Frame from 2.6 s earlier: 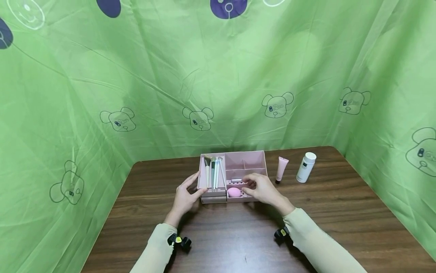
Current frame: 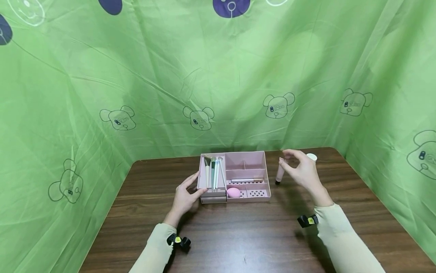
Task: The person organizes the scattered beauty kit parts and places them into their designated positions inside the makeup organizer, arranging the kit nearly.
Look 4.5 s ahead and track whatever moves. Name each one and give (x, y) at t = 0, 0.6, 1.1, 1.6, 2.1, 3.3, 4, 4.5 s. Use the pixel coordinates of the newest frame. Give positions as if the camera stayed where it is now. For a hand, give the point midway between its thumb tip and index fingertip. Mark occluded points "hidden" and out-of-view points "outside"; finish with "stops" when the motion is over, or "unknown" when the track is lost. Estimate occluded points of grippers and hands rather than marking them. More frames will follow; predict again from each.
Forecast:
pink cosmetic tube: (281, 171) (281, 171) (283, 172) (280, 171) (280, 170) (268, 160) (253, 158) (245, 155)
right hand: (283, 157) (283, 158) (284, 160) (280, 165) (279, 168) (267, 158) (251, 156) (243, 154)

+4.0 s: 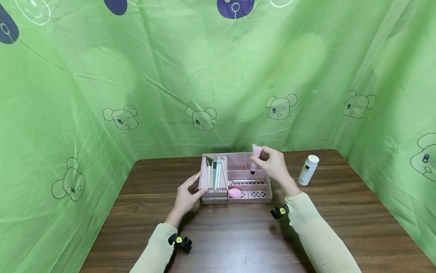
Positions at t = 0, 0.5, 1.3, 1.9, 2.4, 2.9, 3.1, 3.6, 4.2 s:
pink cosmetic tube: (255, 159) (247, 156) (244, 157) (242, 155) (241, 158) (241, 159) stops
right hand: (253, 157) (245, 154) (242, 154) (239, 153) (239, 158) (239, 160) (239, 159) (241, 161) (241, 163)

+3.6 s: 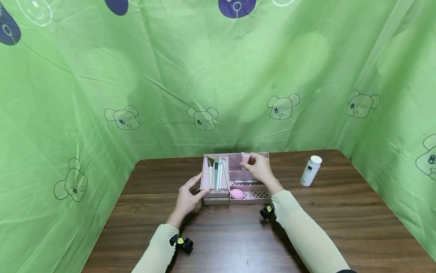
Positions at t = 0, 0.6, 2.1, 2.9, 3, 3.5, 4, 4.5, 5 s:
right hand: (242, 162) (243, 164) (253, 163) (267, 158) (268, 157) (280, 151) (298, 144) (312, 145) (315, 151)

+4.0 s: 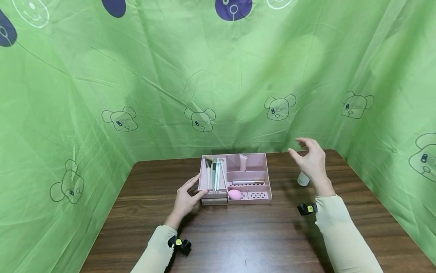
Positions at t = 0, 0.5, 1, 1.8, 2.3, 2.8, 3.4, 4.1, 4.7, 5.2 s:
white bottle: (304, 177) (304, 177) (304, 177) (307, 170) (303, 164) (294, 155) (274, 150) (264, 154) (263, 155) (257, 160)
right hand: (294, 144) (309, 146) (311, 151) (311, 162) (307, 154) (296, 145) (274, 141) (263, 145) (262, 147) (260, 152)

